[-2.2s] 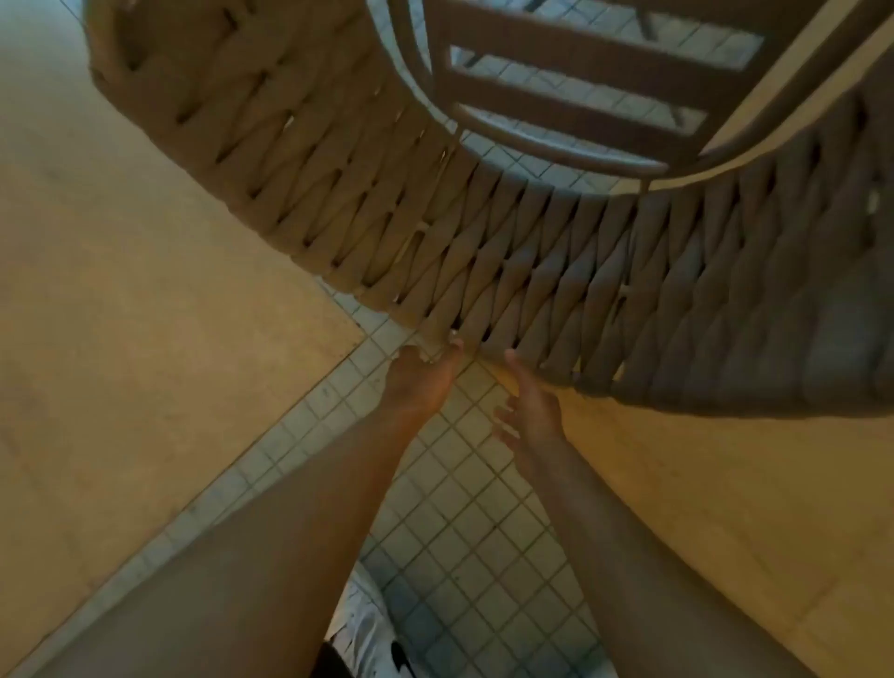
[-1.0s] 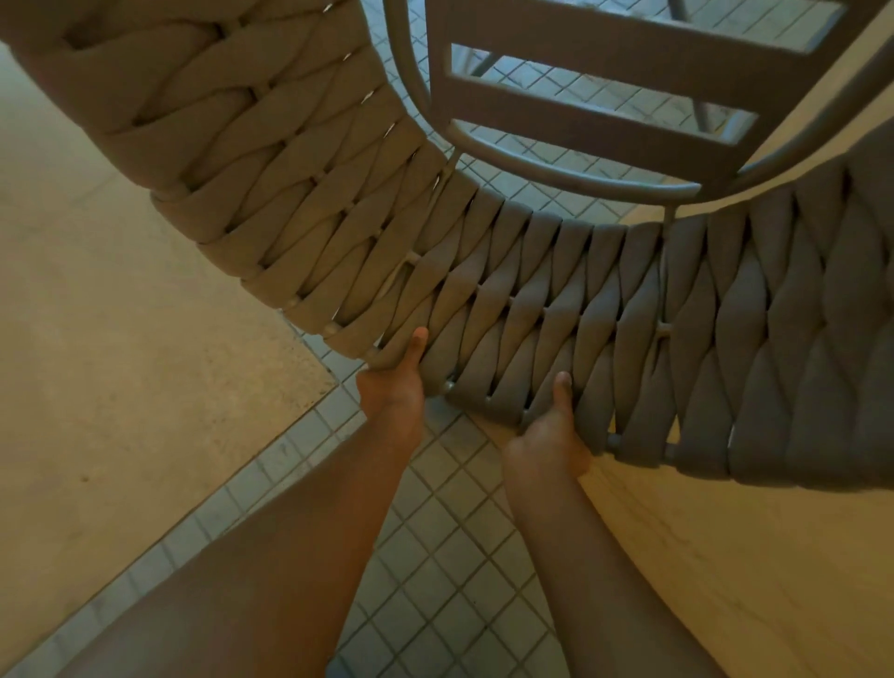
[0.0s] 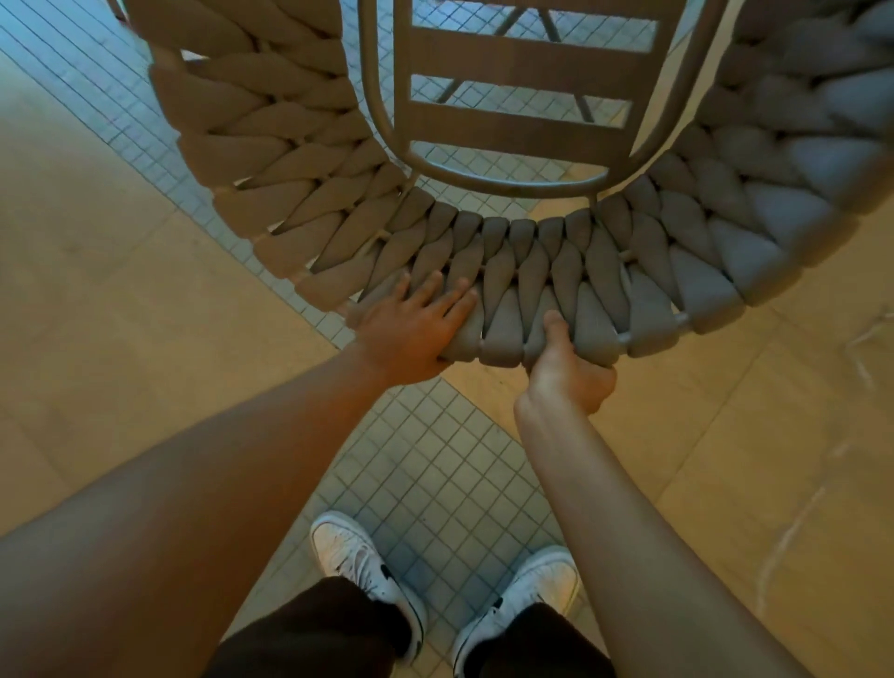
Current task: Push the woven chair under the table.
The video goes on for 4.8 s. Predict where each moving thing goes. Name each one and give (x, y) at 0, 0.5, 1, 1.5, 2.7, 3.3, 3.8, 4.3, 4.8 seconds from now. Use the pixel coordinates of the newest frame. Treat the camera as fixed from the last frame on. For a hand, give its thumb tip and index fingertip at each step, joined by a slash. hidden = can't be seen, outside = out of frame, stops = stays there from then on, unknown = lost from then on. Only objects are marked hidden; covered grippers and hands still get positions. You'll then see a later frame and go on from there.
woven chair with bare slatted seat: (510, 140) (577, 3) outside outside outside outside outside outside outside
left hand: (458, 354)/(468, 287) (516, 293)/(523, 227) (572, 159)/(577, 105) outside outside outside outside outside outside
right hand: (550, 308)/(581, 339) (578, 326)/(600, 222) (656, 130)/(663, 82) outside outside outside outside outside outside

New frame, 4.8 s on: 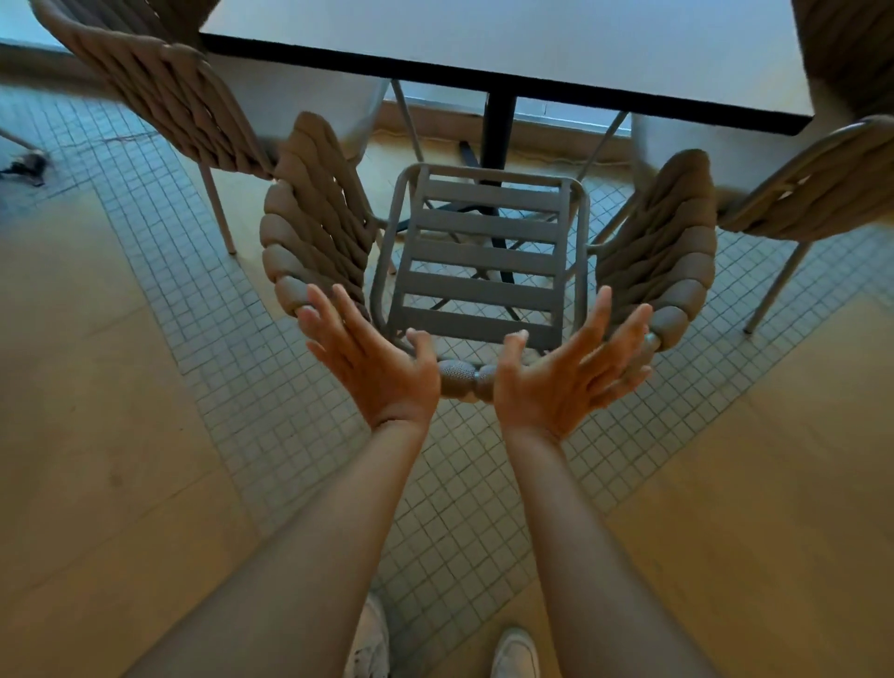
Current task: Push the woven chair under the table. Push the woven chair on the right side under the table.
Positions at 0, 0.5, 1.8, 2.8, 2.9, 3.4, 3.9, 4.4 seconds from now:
woven chair with bare slatted seat: (479, 277) (472, 263) (476, 253) (473, 261) stops
left hand: (411, 330)/(334, 291) (410, 315)/(301, 303) (412, 299)/(309, 289) (437, 343)/(423, 309) (450, 352)/(430, 315) (649, 413)/(606, 358) outside outside
right hand: (523, 333)/(610, 294) (516, 338)/(620, 357) (524, 317)/(623, 334) (483, 366)/(549, 317) (486, 390)/(535, 334) (719, 471)/(756, 409) outside outside

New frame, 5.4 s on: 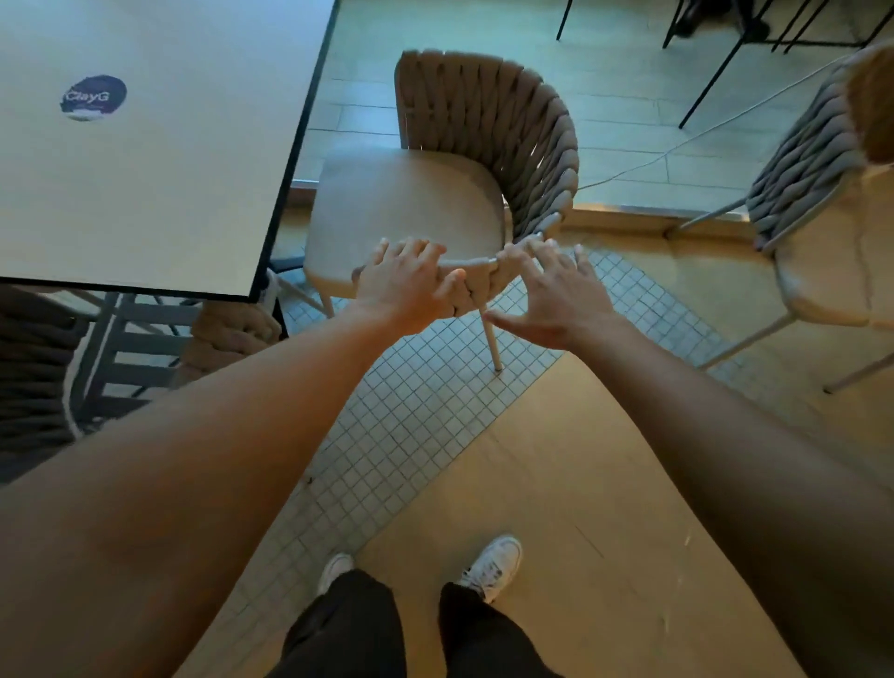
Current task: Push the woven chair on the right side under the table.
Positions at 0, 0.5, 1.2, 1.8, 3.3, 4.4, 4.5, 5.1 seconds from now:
woven chair with cushioned seat: (440, 203) (440, 203) (440, 203) (446, 194) (465, 141) (418, 186) (416, 188) (409, 207)
left hand: (456, 271)/(439, 251) (486, 236)/(463, 226) (518, 230)/(495, 241) (543, 244)/(511, 251) (511, 179)/(485, 195) (447, 250)/(416, 269) (450, 245)/(419, 262) (498, 220)/(466, 231)
right hand: (482, 310)/(510, 241) (517, 259)/(520, 196) (545, 248)/(515, 214) (548, 239)/(525, 235) (523, 169)/(504, 156) (518, 158)/(545, 124) (518, 157)/(545, 123) (515, 183)/(504, 158)

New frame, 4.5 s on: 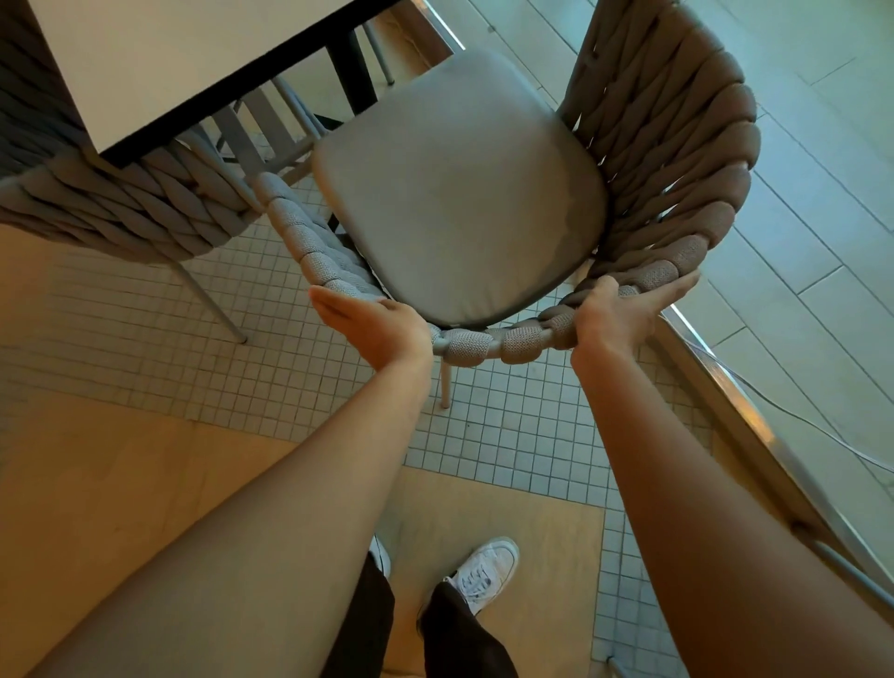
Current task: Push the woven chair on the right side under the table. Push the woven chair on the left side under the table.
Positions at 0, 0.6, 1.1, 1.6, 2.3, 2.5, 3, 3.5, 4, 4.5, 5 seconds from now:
left hand: (376, 302)/(307, 287) (419, 342)/(400, 308) (185, 368)/(203, 336) outside outside outside outside outside outside outside outside
right hand: (608, 282)/(703, 276) (505, 318)/(549, 270) (230, 379)/(298, 321) outside outside outside outside outside outside outside outside

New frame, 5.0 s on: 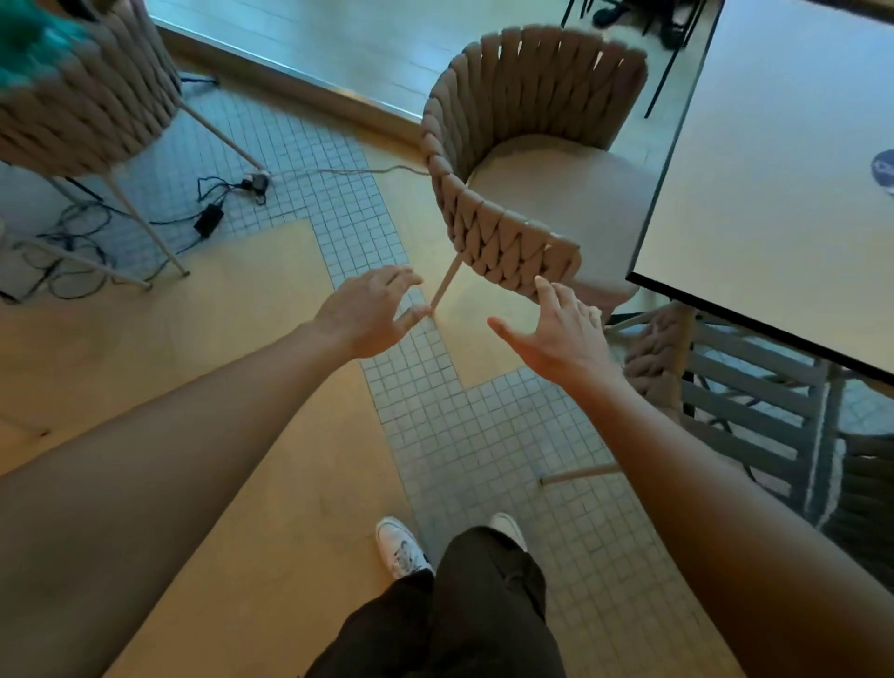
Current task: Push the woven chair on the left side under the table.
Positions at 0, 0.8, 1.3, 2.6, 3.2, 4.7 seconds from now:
woven chair with cushioned seat: (545, 196) (545, 196) (545, 196) (547, 145) (545, 121) (542, 136)
left hand: (427, 306)/(417, 277) (415, 160)/(419, 142) (425, 125)/(435, 116) (442, 160)/(470, 151) (487, 142)/(497, 132) (468, 113)/(466, 78)
right hand: (494, 314)/(542, 273) (459, 199)/(506, 186) (450, 178)/(494, 172) (465, 169)/(484, 200) (499, 176)/(505, 189) (509, 199)/(559, 216)

